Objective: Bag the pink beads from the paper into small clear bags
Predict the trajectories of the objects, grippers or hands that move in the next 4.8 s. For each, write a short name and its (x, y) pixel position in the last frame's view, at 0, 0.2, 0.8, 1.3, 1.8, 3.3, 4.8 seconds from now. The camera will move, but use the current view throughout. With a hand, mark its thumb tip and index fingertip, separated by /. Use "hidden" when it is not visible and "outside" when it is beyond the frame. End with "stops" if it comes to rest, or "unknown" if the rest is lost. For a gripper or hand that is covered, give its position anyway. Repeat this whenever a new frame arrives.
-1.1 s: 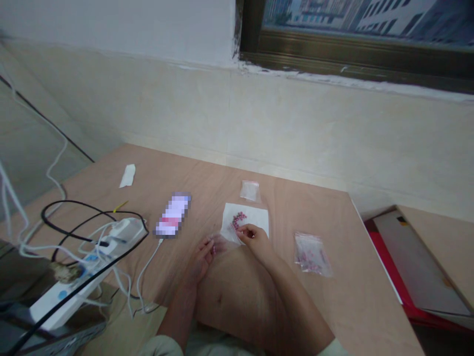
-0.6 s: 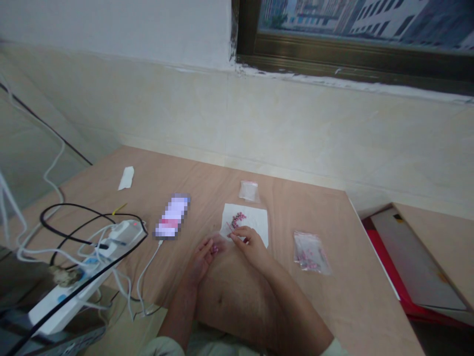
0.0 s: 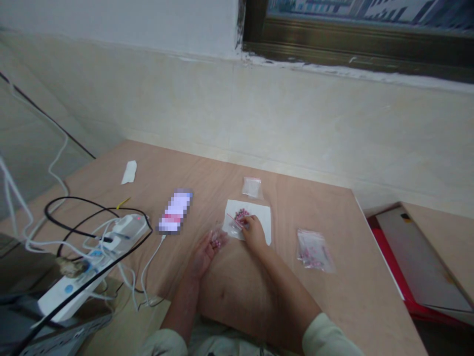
right hand: (242, 226)/(239, 222) (242, 227)/(240, 224) (245, 229)/(242, 227) (240, 224)/(240, 225) (237, 228)/(235, 229) (245, 213)/(243, 212) (243, 222)/(239, 224)

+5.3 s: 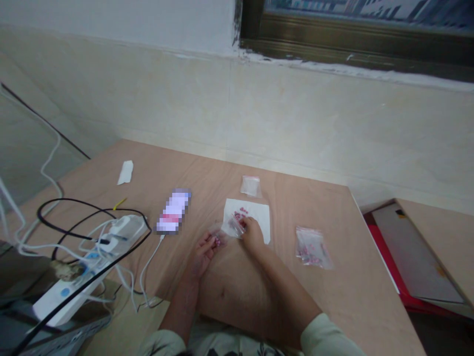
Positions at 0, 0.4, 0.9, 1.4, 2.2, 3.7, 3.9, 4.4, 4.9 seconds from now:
small clear zip bag with pink beads: (223, 234) (222, 234) (224, 235) (239, 240) (241, 253) (242, 247) (244, 250) (240, 237) (241, 229)
left hand: (215, 238)/(218, 230) (218, 239)/(219, 231) (219, 242)/(220, 232) (232, 233)/(234, 232) (238, 245)/(239, 247) (239, 240)/(239, 246) (244, 246)/(245, 250) (233, 231)/(235, 233) (236, 229)/(235, 227)
right hand: (241, 226)/(238, 226) (240, 221)/(239, 224) (240, 233)/(233, 231) (251, 234)/(250, 232) (247, 243)/(245, 246) (252, 241)/(252, 243) (250, 244)/(252, 249) (252, 244)/(247, 251) (253, 234)/(246, 240)

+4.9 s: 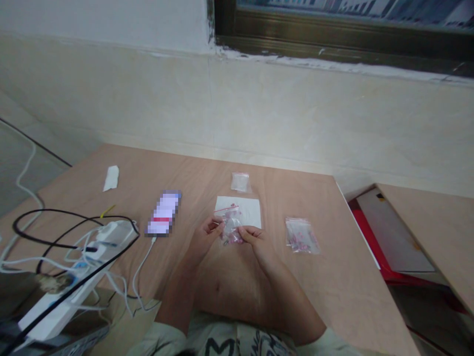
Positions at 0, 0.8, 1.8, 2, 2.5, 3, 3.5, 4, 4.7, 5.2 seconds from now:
small clear zip bag with pink beads: (230, 224) (303, 233) stops
small clear zip bag: (240, 182) (240, 182) (240, 182) (246, 207) (238, 253) (227, 248) (222, 252) (224, 247) (223, 254) (215, 231)
left hand: (225, 225)/(224, 223) (211, 242)/(213, 246) (207, 241)/(210, 243) (210, 241)/(213, 239) (226, 254)/(230, 250) (229, 258)/(229, 261) (222, 258)/(222, 261) (220, 253)/(227, 233) (221, 255)/(229, 240) (216, 242)/(215, 224)
right hand: (241, 228)/(235, 234) (314, 231)/(310, 235) (250, 190)/(247, 192) (260, 202)/(255, 203) (255, 242)/(251, 246) (229, 254)/(228, 259) (229, 253)/(228, 262) (228, 254)/(227, 259) (233, 247)/(235, 255) (240, 216)/(240, 215)

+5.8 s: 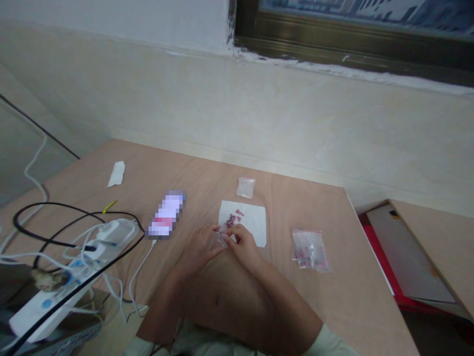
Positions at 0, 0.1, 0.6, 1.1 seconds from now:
right hand: (227, 234)/(225, 234) (232, 229)/(229, 227) (244, 215)/(243, 215) (239, 223)/(239, 222)

